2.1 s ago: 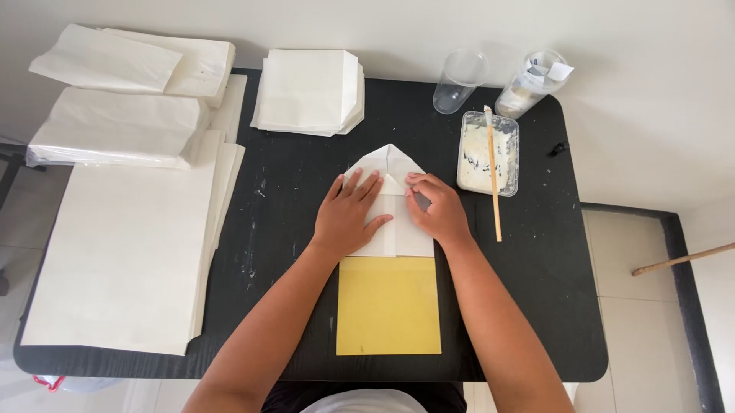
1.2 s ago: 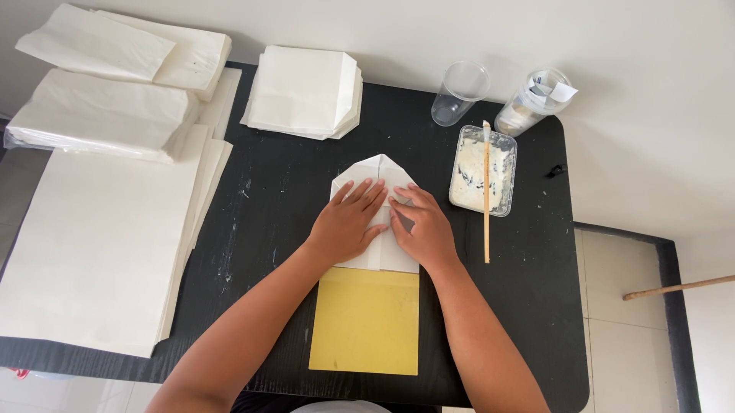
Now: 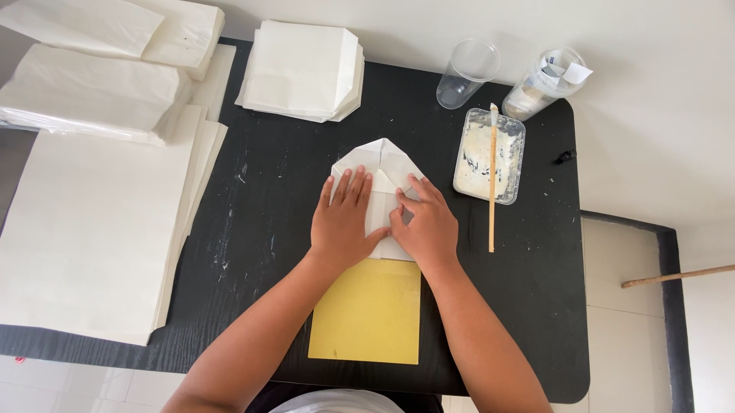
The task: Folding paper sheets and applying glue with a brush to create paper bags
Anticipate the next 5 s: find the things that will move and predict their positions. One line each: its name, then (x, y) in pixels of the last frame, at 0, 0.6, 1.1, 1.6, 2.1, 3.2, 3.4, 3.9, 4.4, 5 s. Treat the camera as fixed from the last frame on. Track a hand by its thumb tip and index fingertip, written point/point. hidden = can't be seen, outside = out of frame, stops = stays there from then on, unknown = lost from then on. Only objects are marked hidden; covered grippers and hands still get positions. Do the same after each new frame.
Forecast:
wooden glue brush: (493, 178) (493, 178) (499, 179) (540, 191) (583, 182) (579, 166) (552, 173) (569, 171) (599, 180) (592, 178)
left hand: (393, 229)/(370, 179) (401, 230)/(385, 186) (405, 238)/(404, 199) stops
right hand: (401, 209)/(396, 194) (452, 187)/(447, 185) (496, 189)/(500, 167) (531, 176)/(524, 168) (525, 167)/(518, 169) (525, 168)/(524, 163) (513, 168)/(513, 159) (522, 166)/(525, 160) (540, 166)/(533, 167) (535, 164)/(524, 169)

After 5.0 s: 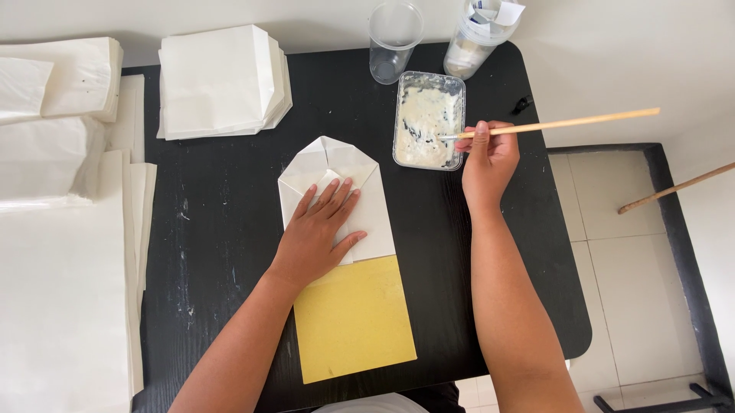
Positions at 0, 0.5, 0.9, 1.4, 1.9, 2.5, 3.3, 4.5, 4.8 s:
white paper bag: (335, 204) (336, 204) (336, 205) (349, 225) stops
yellow cardboard template: (353, 318) (353, 318) (353, 318) (369, 344) stops
wooden glue brush: (549, 124) (552, 129) (457, 192) (459, 155) (417, 135) (402, 146) (404, 154) (409, 150) (403, 150)
left hand: (369, 233)/(361, 192) (347, 208)/(341, 188) (318, 190)/(318, 167) (348, 208)/(351, 189) (369, 225)/(353, 180) stops
right hand: (486, 123)/(477, 130) (496, 122)/(488, 127) (389, 176)/(394, 169) (392, 165)/(388, 162) (355, 147)/(364, 146) (336, 162)/(343, 157) (337, 163)/(342, 158) (350, 149)/(354, 147) (339, 159)/(345, 156)

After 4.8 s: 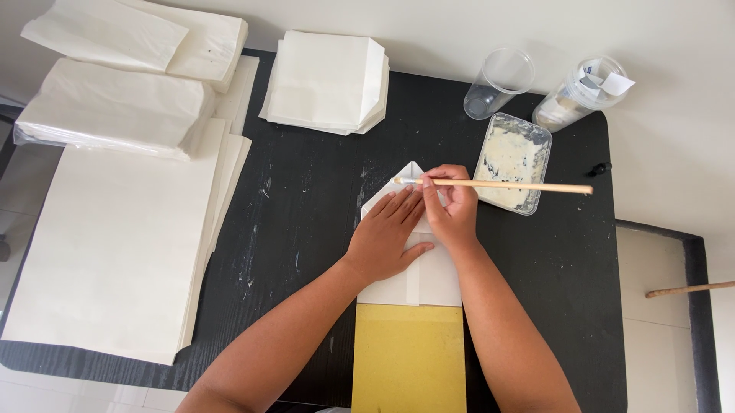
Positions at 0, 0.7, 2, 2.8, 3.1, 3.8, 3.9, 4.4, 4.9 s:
yellow cardboard template: (409, 360) (409, 360) (409, 360) (405, 360) (389, 354) stops
wooden glue brush: (491, 185) (502, 190) (516, 195) (530, 192) (532, 198) (511, 198) (509, 194) (523, 192) (515, 176)
right hand: (426, 178)/(432, 175) (439, 172)/(445, 168) (449, 172)/(459, 170) (454, 181)/(458, 177) (464, 174)/(475, 174) (445, 178)/(450, 181) (442, 179)/(447, 181) (455, 184)/(456, 190) (451, 166)/(453, 166)

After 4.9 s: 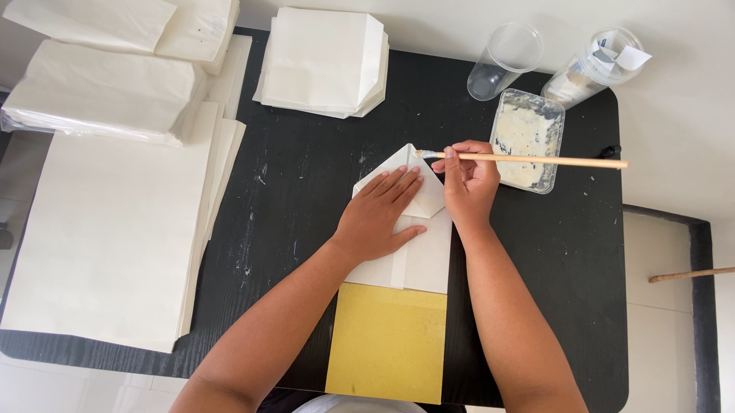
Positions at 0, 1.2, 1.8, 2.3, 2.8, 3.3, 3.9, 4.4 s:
wooden glue brush: (520, 159) (534, 160) (491, 169) (515, 160) (520, 148) (552, 176) (558, 179) (539, 170)
right hand: (453, 150)/(455, 150) (463, 161)/(468, 164) (431, 155)/(438, 159) (451, 151)/(455, 156) (461, 152)/(460, 157) (533, 136)/(517, 125) (561, 164)/(544, 151) (531, 157)/(534, 135)

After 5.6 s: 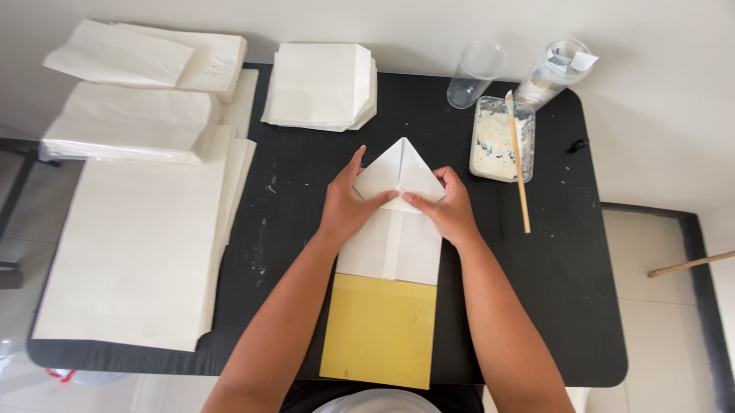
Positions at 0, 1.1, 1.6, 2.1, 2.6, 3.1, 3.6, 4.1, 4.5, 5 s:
white paper bag: (394, 216) (391, 253) (395, 251) (395, 244) (393, 247) (392, 244) (392, 245) (390, 236) stops
yellow cardboard template: (380, 330) (415, 363) (414, 358) (405, 354) (401, 357) (396, 354) (396, 355) (384, 346) stops
left hand: (397, 195)/(360, 144) (388, 205)/(393, 160) (385, 204)/(398, 170) (391, 214)/(391, 169) (395, 220)/(396, 175) (388, 203)/(387, 171) (392, 212)/(391, 170) (390, 200)/(383, 173) (392, 208)/(385, 171) (370, 177)/(376, 174)
right hand: (405, 198)/(427, 182) (392, 228)/(398, 165) (401, 222)/(411, 165) (402, 216)/(415, 164) (396, 208)/(404, 176) (395, 204)/(408, 171) (400, 197)/(408, 169) (414, 189)/(415, 169) stops

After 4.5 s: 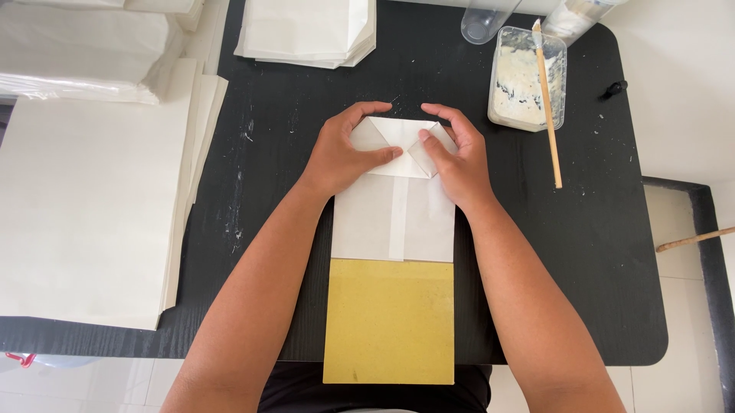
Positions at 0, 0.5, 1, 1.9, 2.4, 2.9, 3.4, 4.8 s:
white paper bag: (395, 190) (394, 189) (393, 189) (394, 189) (395, 189) (397, 191) (393, 192) (415, 197)
yellow cardboard template: (389, 321) (389, 319) (388, 320) (389, 320) (389, 320) (387, 322) (386, 321) (313, 279)
left hand: (400, 151)/(391, 104) (371, 115)/(379, 113) (399, 142)/(387, 122) (390, 130)/(385, 120) (400, 151)/(387, 121) (388, 131)/(387, 118) (383, 136)/(383, 124) (317, 213)/(298, 199)
right hand: (423, 131)/(424, 104) (426, 131)/(426, 106) (424, 130)/(426, 108) (410, 140)/(426, 103) (428, 133)/(427, 106) (409, 182)/(421, 123) (419, 131)/(420, 127) (501, 157)/(501, 178)

